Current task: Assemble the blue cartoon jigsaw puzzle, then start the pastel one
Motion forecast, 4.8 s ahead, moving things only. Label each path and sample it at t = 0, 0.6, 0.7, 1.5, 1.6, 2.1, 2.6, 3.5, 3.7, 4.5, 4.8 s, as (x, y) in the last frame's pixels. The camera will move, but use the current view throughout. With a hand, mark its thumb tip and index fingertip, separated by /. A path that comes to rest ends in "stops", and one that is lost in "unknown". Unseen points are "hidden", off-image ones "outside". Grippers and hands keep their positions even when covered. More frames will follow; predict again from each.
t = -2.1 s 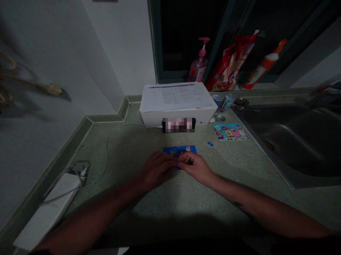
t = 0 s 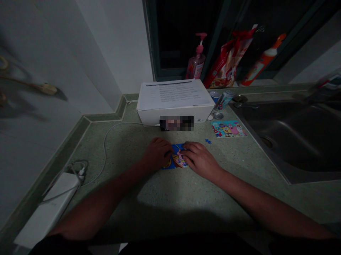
small blue puzzle piece: (208, 141) (208, 141) (208, 141) (208, 141) (208, 141) (208, 141) (208, 141) (197, 145) (188, 151) (179, 160) (178, 159)
left hand: (171, 151)/(172, 153) (171, 151)/(172, 154) (171, 152)/(173, 154) (167, 151)/(173, 151) (166, 151)/(173, 150) (152, 137)/(155, 137) (154, 138)/(156, 138) (163, 147)/(167, 146) (175, 158)/(177, 155) (178, 165)/(179, 164) (176, 158)/(179, 157)
right hand: (183, 156)/(178, 154) (183, 157)/(178, 154) (183, 157)/(178, 154) (183, 156)/(179, 154) (183, 156)/(179, 154) (216, 140)/(213, 140) (210, 143)/(210, 142) (201, 144)/(200, 145) (189, 152)/(190, 153) (183, 160)/(182, 159) (181, 162)/(180, 158)

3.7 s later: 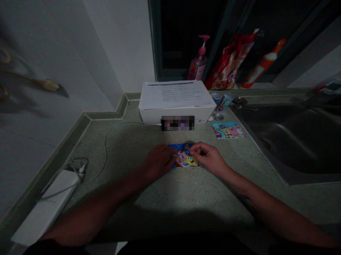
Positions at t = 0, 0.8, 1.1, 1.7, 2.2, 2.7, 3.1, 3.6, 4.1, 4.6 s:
small blue puzzle piece: (189, 150) (181, 159) (180, 158) (179, 158) (180, 153) (173, 151) (173, 151) (172, 150) hidden hidden
left hand: (175, 157)/(177, 155) (178, 164)/(179, 163) (176, 157)/(180, 156) (178, 159)/(176, 158) (164, 148)/(167, 145) (158, 152)/(162, 149) (158, 152)/(162, 149) (158, 152)/(163, 150) (158, 153)/(162, 150) (154, 147)/(155, 148)
right hand: (189, 152)/(190, 153) (184, 160)/(182, 159) (182, 161)/(181, 158) (183, 161)/(180, 157) (184, 156)/(182, 154) (175, 153)/(173, 151) (174, 152)/(172, 149) (173, 152)/(171, 150) (171, 152)/(170, 153) (200, 141)/(196, 142)

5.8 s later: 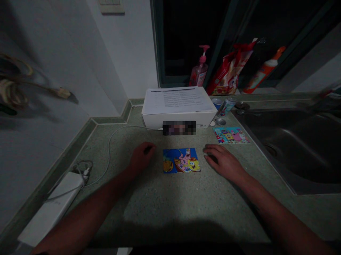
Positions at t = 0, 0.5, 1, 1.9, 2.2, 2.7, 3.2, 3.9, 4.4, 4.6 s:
blue cartoon jigsaw puzzle: (181, 160) (181, 160) (181, 160) (181, 160) (182, 160) (185, 161) (192, 165) (212, 180) (217, 175) (218, 178)
pastel cartoon jigsaw puzzle: (231, 135) (231, 135) (231, 135) (231, 135) (231, 135) (231, 135) (227, 135) (211, 140) (204, 145) (204, 144)
left hand: (154, 148)/(154, 149) (155, 150)/(156, 151) (160, 157)/(163, 154) (161, 167)/(165, 154) (160, 171)/(167, 156) (165, 170)/(169, 158) (173, 177)/(177, 163) (194, 189)/(200, 178) (195, 170)/(199, 159) (203, 166)/(205, 155)
right hand: (207, 156)/(203, 153) (207, 156)/(203, 153) (207, 156)/(202, 153) (202, 160)/(197, 154) (195, 171)/(191, 155) (207, 153)/(205, 144) (215, 149)/(217, 143) (201, 158)/(204, 149) (199, 187)/(196, 169) (204, 198)/(200, 179)

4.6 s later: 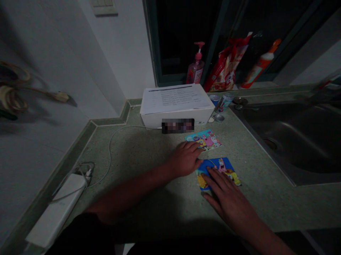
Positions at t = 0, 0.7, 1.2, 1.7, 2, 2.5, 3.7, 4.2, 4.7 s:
blue cartoon jigsaw puzzle: (218, 174) (235, 162) (230, 138) (233, 132) stops
pastel cartoon jigsaw puzzle: (203, 141) (190, 148) (185, 152) (185, 152) (185, 151) (185, 152) (179, 156) stops
left hand: (202, 162)/(204, 151) (184, 173)/(188, 160) (178, 179)/(181, 165) (177, 179)/(181, 165) (178, 180)/(182, 165) (178, 180)/(183, 165) (171, 167)/(176, 161) (173, 167)/(176, 159) (176, 168)/(178, 155)
right hand: (205, 194)/(200, 175) (223, 177)/(219, 160) (221, 148)/(218, 140) (225, 141)/(222, 134) (226, 140)/(223, 133) (223, 141)/(220, 134) (184, 163)/(181, 151) (182, 167)/(178, 150) (182, 166)/(179, 150)

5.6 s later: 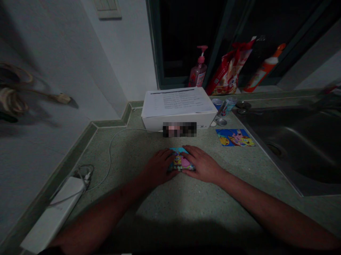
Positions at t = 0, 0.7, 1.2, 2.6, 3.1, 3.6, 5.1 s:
pastel cartoon jigsaw puzzle: (181, 160) (181, 159) (179, 155) stops
left hand: (177, 172)/(178, 158) (177, 170)/(179, 162) (177, 167)/(183, 166) (177, 164)/(180, 160) (178, 166)/(180, 159) (177, 166)/(178, 160) (176, 169)/(178, 160)
right hand: (183, 170)/(180, 155) (184, 168)/(180, 155) (182, 169)/(178, 161) (183, 160)/(179, 160) (183, 159)/(177, 155) (181, 168)/(176, 157) (196, 148)/(192, 144)

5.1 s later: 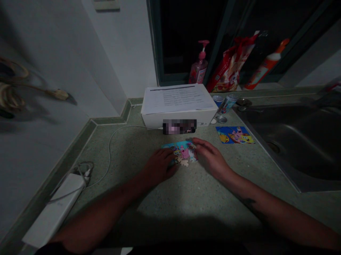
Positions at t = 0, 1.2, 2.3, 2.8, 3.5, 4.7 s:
pastel cartoon jigsaw puzzle: (181, 152) (183, 156) (180, 158) (177, 157) (182, 159) (179, 155)
left hand: (176, 166)/(178, 157) (179, 169)/(181, 163) (178, 170)/(180, 159) (178, 168)/(180, 161) (178, 168)/(179, 160) (168, 154)/(165, 155)
right hand: (196, 145)/(192, 141) (188, 152)/(187, 141) (183, 157)/(177, 150) (178, 154)/(170, 148) (180, 147)/(173, 144) (178, 152)/(171, 144)

